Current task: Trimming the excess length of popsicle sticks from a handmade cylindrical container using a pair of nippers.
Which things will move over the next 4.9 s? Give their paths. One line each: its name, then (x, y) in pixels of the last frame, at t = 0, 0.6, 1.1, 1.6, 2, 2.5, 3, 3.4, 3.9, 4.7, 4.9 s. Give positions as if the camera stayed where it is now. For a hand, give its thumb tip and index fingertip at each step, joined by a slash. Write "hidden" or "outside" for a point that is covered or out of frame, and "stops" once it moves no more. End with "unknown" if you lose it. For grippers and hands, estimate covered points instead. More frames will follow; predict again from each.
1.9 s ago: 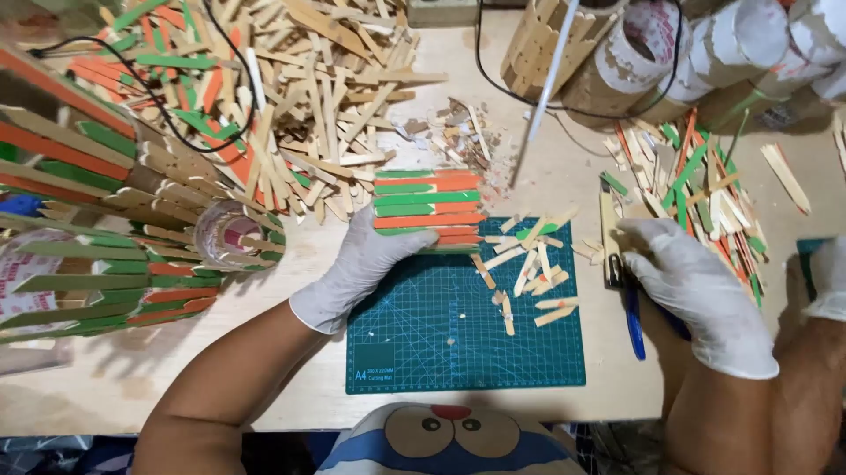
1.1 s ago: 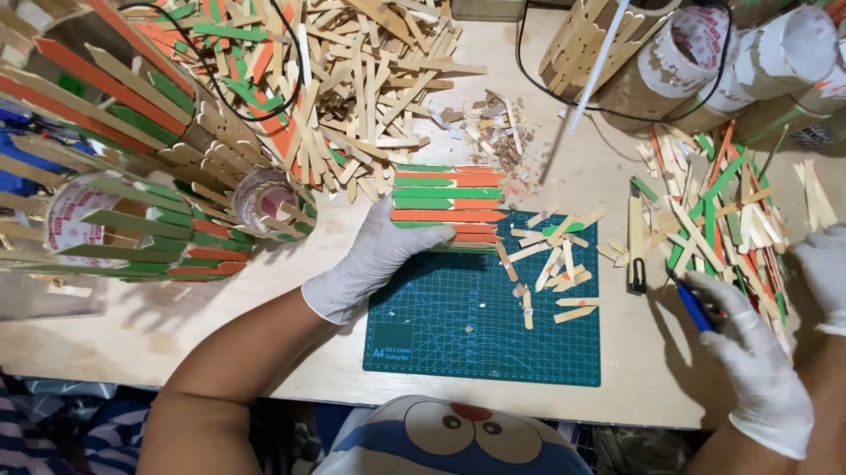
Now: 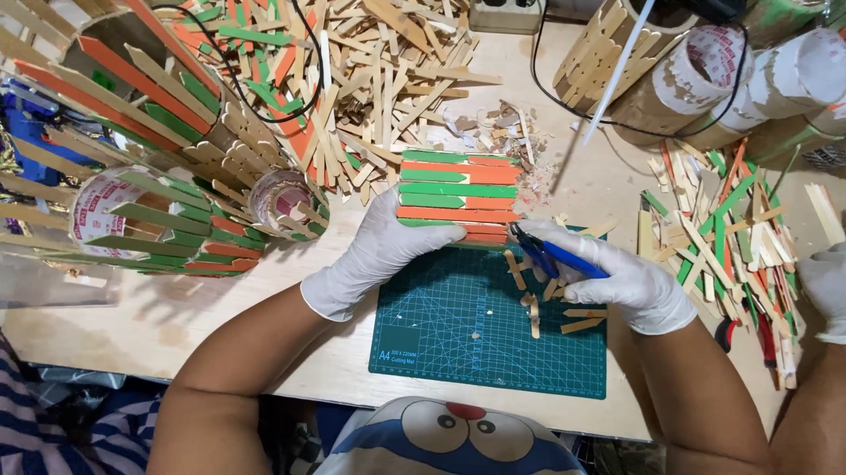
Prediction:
short cylindrical container of orange and green popsicle sticks: (457, 198) (455, 194) (462, 206) (458, 207) (462, 211) (462, 213) (465, 215) (463, 215) (461, 213) (468, 221) (469, 221)
blue-handled nippers: (549, 253) (711, 209) (575, 259) (562, 261) (553, 270) (570, 269) (572, 278) (563, 273) (586, 235) (548, 272) (551, 268)
left hand: (467, 235)/(454, 186) (459, 219)/(455, 182) (465, 229)/(463, 195) (476, 235)/(461, 194) (479, 243)/(467, 198) (476, 243)/(467, 202) (468, 238)/(467, 205) (476, 245)/(466, 203) (474, 243)/(466, 201) (475, 253)/(465, 214) (476, 257)/(468, 216)
right hand: (565, 303)/(518, 227) (724, 268)/(672, 187) (571, 270)/(560, 227) (553, 273)/(535, 229) (575, 286)/(533, 252) (565, 285)/(542, 236) (590, 282)/(531, 243) (551, 274)/(533, 240) (575, 254)/(579, 201) (548, 288)/(521, 245) (545, 285)/(519, 239)

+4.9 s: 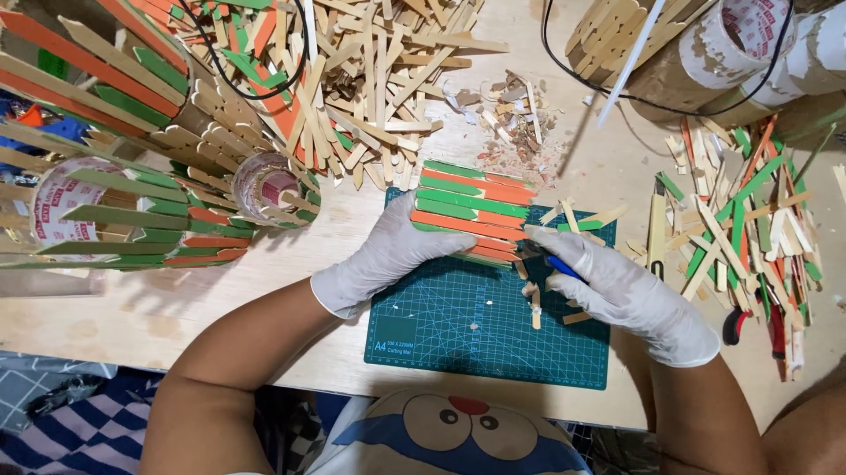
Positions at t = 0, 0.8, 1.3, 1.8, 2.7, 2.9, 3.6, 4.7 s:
short cylindrical container of orange and green popsicle sticks: (471, 212) (466, 208) (465, 209) (466, 209) (466, 211) (466, 210) (459, 204) (454, 201)
blue-handled nippers: (558, 264) (579, 269) (584, 247) (602, 254) (573, 254) (568, 255) (559, 251) (546, 257)
left hand: (478, 252)/(470, 206) (470, 236)/(469, 199) (469, 238)/(468, 201) (468, 237)/(469, 201) (469, 239)/(469, 207) (468, 239)/(470, 206) (473, 240)/(464, 193) (468, 233)/(454, 187)
right hand: (551, 281)/(524, 231) (586, 274)/(540, 232) (582, 261)/(568, 203) (594, 272)/(585, 226) (574, 258)/(554, 202) (566, 255)/(554, 194) (565, 239)/(541, 236) (549, 294)/(548, 239)

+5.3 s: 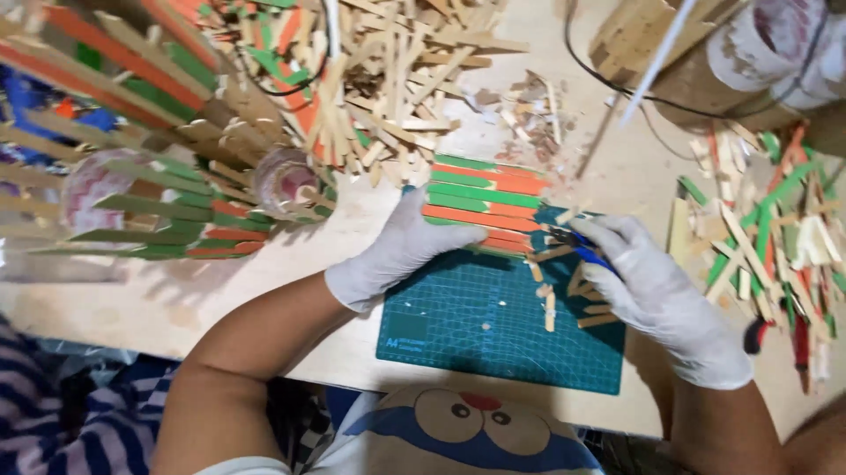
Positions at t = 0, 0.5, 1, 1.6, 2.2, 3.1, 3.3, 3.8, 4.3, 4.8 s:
blue-handled nippers: (582, 249) (570, 261) (565, 259) (564, 255) (562, 258) (562, 254) (561, 251) (565, 245) (562, 243) (584, 231)
left hand: (486, 233)/(487, 193) (497, 241)/(488, 194) (493, 240)/(484, 192) (493, 243)/(484, 188) (478, 230)/(480, 178) (520, 245)/(546, 178) (522, 244)/(544, 172) (519, 244)/(542, 164) (519, 240)/(546, 155) (518, 231)/(542, 138)
right hand: (585, 267)/(571, 221) (562, 272)/(548, 233) (560, 271)/(539, 235) (556, 266)/(536, 234) (557, 266)/(540, 237) (561, 268)/(543, 236) (562, 264)/(545, 239) (553, 263)/(560, 241) (549, 256)/(558, 241) (576, 247)/(560, 231)

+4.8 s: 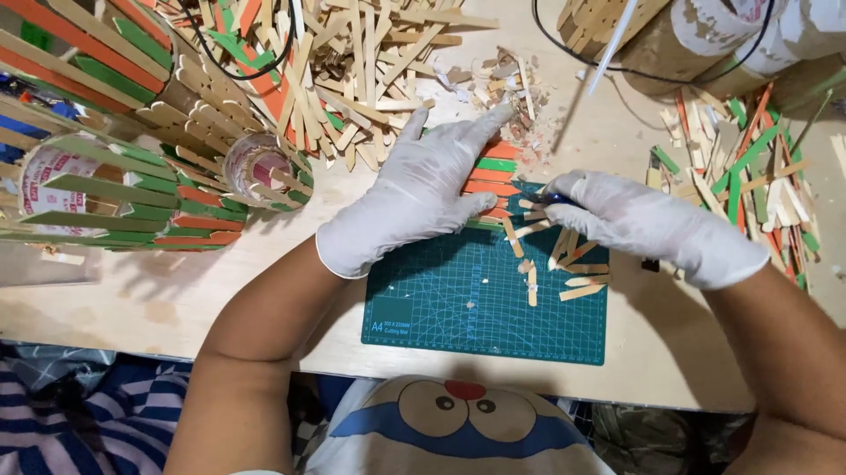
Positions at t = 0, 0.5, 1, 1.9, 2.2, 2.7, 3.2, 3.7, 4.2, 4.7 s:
short cylindrical container of orange and green popsicle sticks: (460, 178) (459, 158) (460, 149) (462, 141) (457, 151) (462, 212) (473, 213) (481, 213) (481, 249) (475, 259)
blue-handled nippers: (556, 201) (545, 177) (542, 161) (547, 149) (545, 161) (552, 214) (562, 193) (561, 190) (556, 212) (548, 222)
left hand: (492, 204)/(509, 108) (493, 158)/(514, 65) (496, 137)/(510, 60) (498, 133)/(508, 61) (497, 144)/(512, 68) (505, 197)/(521, 143) (526, 179)/(532, 136) (447, 253)/(523, 159) (463, 306)/(507, 204) (450, 334)/(500, 219)
right hand: (548, 215)/(534, 203) (534, 171)/(557, 150) (517, 166)/(552, 132) (545, 151)/(548, 123) (536, 162)/(543, 134) (541, 213)/(545, 185) (547, 199)/(553, 160) (544, 197)/(555, 153) (540, 225)/(540, 173) (524, 220)/(540, 196)

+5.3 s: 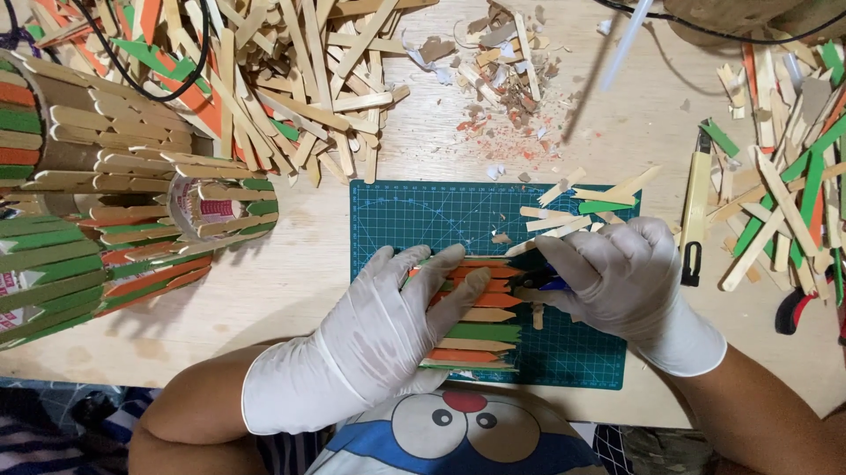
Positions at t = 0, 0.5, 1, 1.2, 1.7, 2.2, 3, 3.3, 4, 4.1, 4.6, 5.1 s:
short cylindrical container of orange and green popsicle sticks: (459, 313) (461, 313) (458, 330) (446, 321) (435, 313) (443, 310) stops
blue-handled nippers: (546, 278) (552, 284) (557, 297) (604, 290) (575, 320) (566, 328) stops
left hand: (455, 394)/(482, 273) (443, 302)/(484, 274) (435, 315)/(484, 294) (420, 386)/(457, 289) (442, 295)/(471, 326) (447, 298)/(482, 328) (473, 312)/(482, 336) (486, 319)/(479, 332) (485, 333)/(475, 346) (479, 327)/(486, 335) (456, 315)/(480, 332) (476, 315)/(484, 329)
right hand: (508, 298)/(540, 233) (516, 283)/(570, 260) (527, 306)/(561, 260) (581, 288)/(593, 244) (556, 342)/(521, 282) (564, 355)/(526, 305) (552, 353)/(515, 313) (555, 354)/(521, 316) (555, 352)/(527, 314) (553, 356)/(526, 325) (554, 348)/(531, 316) (550, 350)/(532, 319)

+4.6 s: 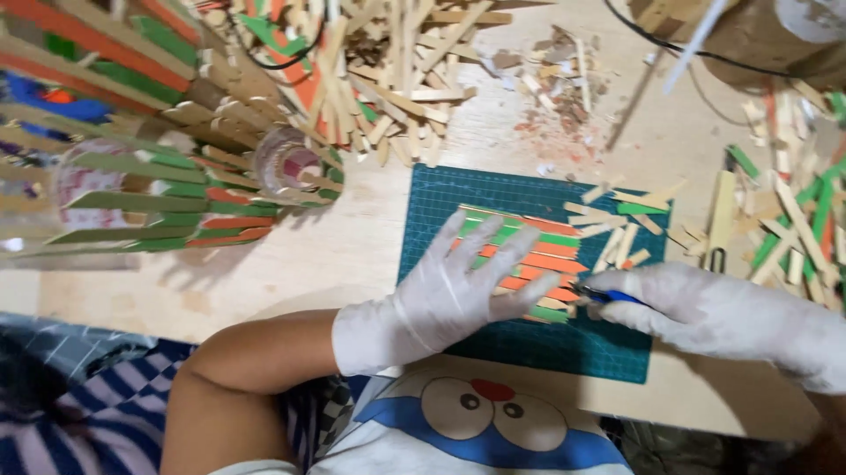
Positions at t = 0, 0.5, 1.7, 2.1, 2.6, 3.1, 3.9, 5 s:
short cylindrical container of orange and green popsicle sticks: (516, 264) (514, 262) (518, 266) (518, 261) (503, 301) (493, 290) (496, 290) (492, 305)
blue-handled nippers: (612, 297) (613, 295) (621, 295) (651, 306) (619, 278) (599, 265) (593, 268) (595, 250)
left hand: (522, 272)/(556, 275) (537, 276)/(560, 272) (498, 264)/(560, 276) (495, 261)/(562, 271) (498, 354)/(542, 258) (466, 349)/(525, 251) (473, 353)/(527, 257) (476, 352)/(529, 244)
right hand: (603, 315)/(576, 294) (601, 315)/(579, 294) (596, 311)/(636, 330) (640, 328)/(627, 286) (616, 295)/(611, 233) (598, 270)/(594, 227) (588, 271)/(590, 231) (578, 276)/(623, 219)

